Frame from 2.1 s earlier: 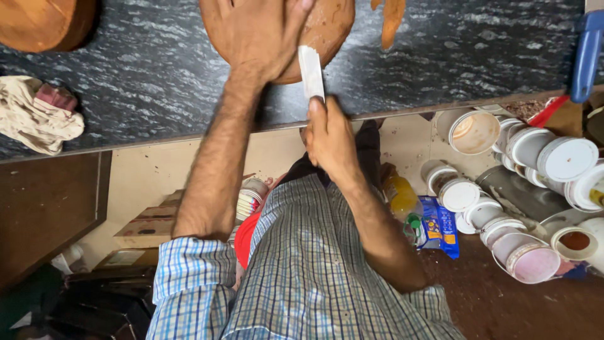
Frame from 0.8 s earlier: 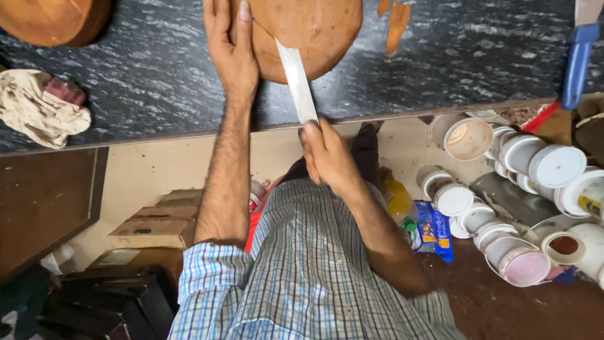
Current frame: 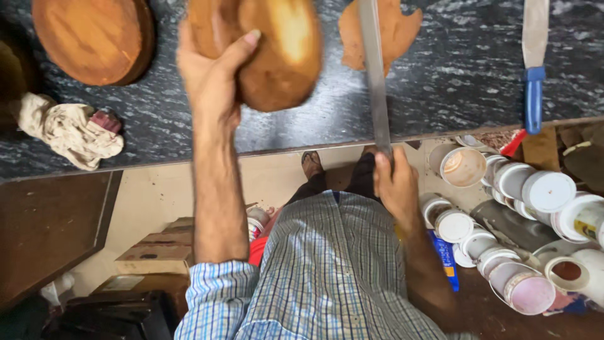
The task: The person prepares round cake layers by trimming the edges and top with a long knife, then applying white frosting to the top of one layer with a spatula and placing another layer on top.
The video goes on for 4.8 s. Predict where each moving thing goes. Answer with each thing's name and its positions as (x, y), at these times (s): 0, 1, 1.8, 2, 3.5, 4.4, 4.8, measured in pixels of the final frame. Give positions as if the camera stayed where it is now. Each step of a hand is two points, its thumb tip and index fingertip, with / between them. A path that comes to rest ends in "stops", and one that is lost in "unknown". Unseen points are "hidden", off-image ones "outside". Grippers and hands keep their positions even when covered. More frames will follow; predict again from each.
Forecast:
long knife with wooden handle: (376, 80) (355, 100) (377, 91) (373, 99) (472, 57) hidden hidden
round brown cake: (257, 45) hidden hidden (273, 75) (216, 142) hidden hidden
right hand: (380, 152)/(379, 158) (372, 166)/(378, 162) (374, 158)/(383, 145) (367, 158)/(383, 147) (413, 134)/(426, 113) unknown

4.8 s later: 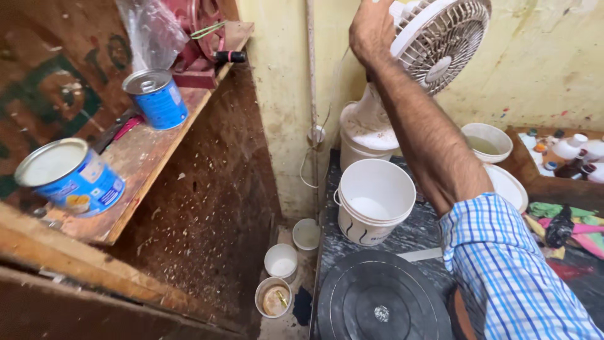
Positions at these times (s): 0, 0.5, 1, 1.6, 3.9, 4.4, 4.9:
long knife with wooden handle: (395, 62) (414, 100) outside outside outside outside outside
left hand: (339, 309)/(327, 298) (356, 315)/(345, 302) outside outside unknown
right hand: (366, 14)/(367, 4) (420, 164)/(433, 127) outside outside outside outside outside

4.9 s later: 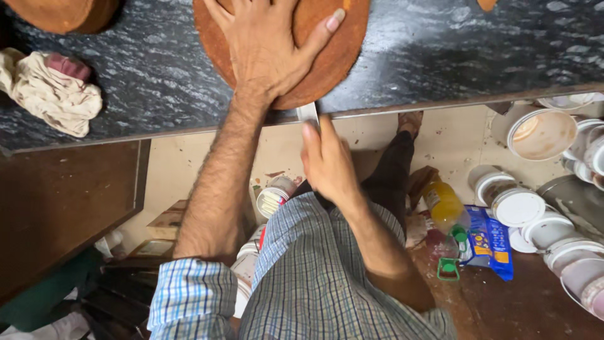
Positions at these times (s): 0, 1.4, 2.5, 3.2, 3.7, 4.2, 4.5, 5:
long knife with wooden handle: (307, 111) (394, 173) outside stops
right hand: (306, 131)/(309, 134) (433, 251)/(433, 237) outside outside outside outside outside outside

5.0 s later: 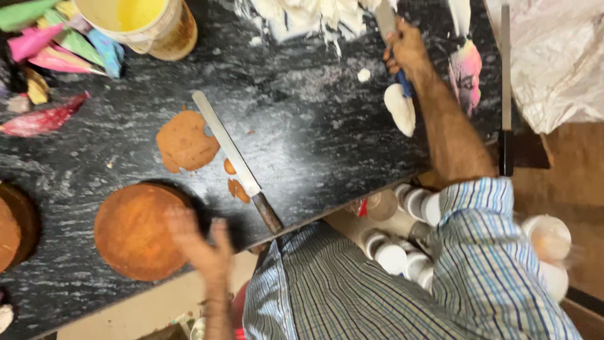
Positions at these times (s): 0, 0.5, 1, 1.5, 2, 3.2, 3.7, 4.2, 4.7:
long knife with wooden handle: (237, 162) (218, 153) (218, 155) (229, 128) (234, 135) (218, 163) stops
round brown cake: (145, 230) (145, 230) (145, 230) (145, 230) (145, 230) (122, 255) (139, 233) (160, 223) (82, 271)
blue-handled spatula: (389, 28) (434, 143) (378, 181) (425, 151) (433, 160) (330, 203) (410, 179) (310, 232) (121, 282)
left hand: (220, 221)/(183, 209) (268, 202)/(217, 184) (267, 172)/(213, 153) (250, 192)/(230, 173) (299, 210)/(288, 186) (176, 223)/(137, 206) (127, 244)/(87, 244) (138, 248)/(127, 239) (69, 303)/(58, 299)
right hand: (393, 33)/(392, 17) (434, 156)/(435, 136) (402, 212)/(400, 189) (421, 192)/(414, 171) (431, 183)/(443, 168) (357, 222)/(356, 220) (426, 206)/(427, 187) (339, 242)/(338, 227) (202, 261)/(190, 247)

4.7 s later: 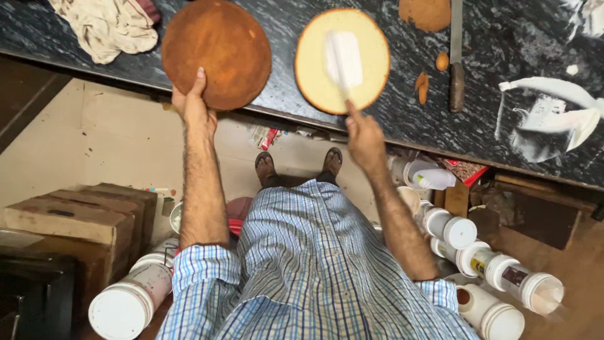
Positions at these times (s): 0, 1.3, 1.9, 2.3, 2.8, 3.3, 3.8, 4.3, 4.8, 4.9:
round brown cake: (216, 55) (234, 55) (236, 58) (234, 55) (234, 62) (215, 68) (192, 50) (214, 46) (219, 52) (219, 52)
blue-handled spatula: (341, 80) (416, 72) (381, 76) (393, 64) (347, 91) (595, 139) (471, 122) (377, 83) (346, 58) (334, 75)
left hand: (201, 72)/(186, 63) (219, 72)/(203, 63) (219, 69)/(203, 59) (218, 69)/(202, 60) (216, 77)/(202, 69) (184, 81)/(191, 71) (174, 69)/(165, 57) (200, 57)/(184, 49) (206, 65)/(190, 58) (206, 66)/(190, 58)
right hand: (352, 123)/(351, 104) (415, 112)/(419, 93) (398, 116)/(397, 96) (402, 109)/(402, 88) (370, 126)/(365, 107) (578, 164)/(592, 152) (470, 160)/(474, 143) (390, 127)/(392, 106) (360, 99)/(357, 80) (351, 114)/(344, 93)

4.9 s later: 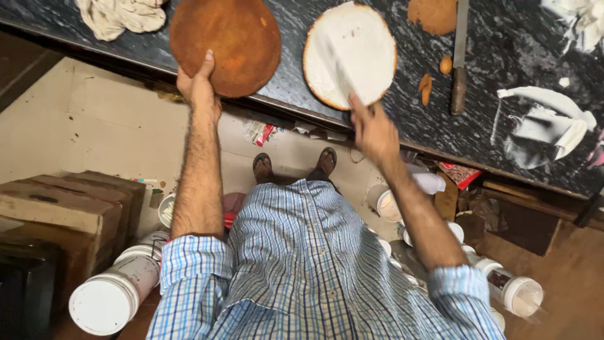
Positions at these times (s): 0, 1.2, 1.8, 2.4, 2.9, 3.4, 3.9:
round brown cake: (226, 43) (339, 95) (323, 101) (307, 99) (311, 111) (326, 107) (328, 86)
blue-handled spatula: (342, 76) (499, 169) stops
left hand: (210, 56)/(193, 46) (309, 128)/(295, 97) (243, 125)/(230, 109) (253, 140)/(233, 110) (215, 133)/(204, 117) (219, 118)/(209, 106) (360, 83)/(328, 34)
right hand: (357, 117)/(351, 95) (369, 85)/(380, 61) (317, 116)/(336, 74) (294, 107)/(322, 77) (335, 73)/(318, 57) (300, 174)/(284, 159) (450, 186)/(468, 159)

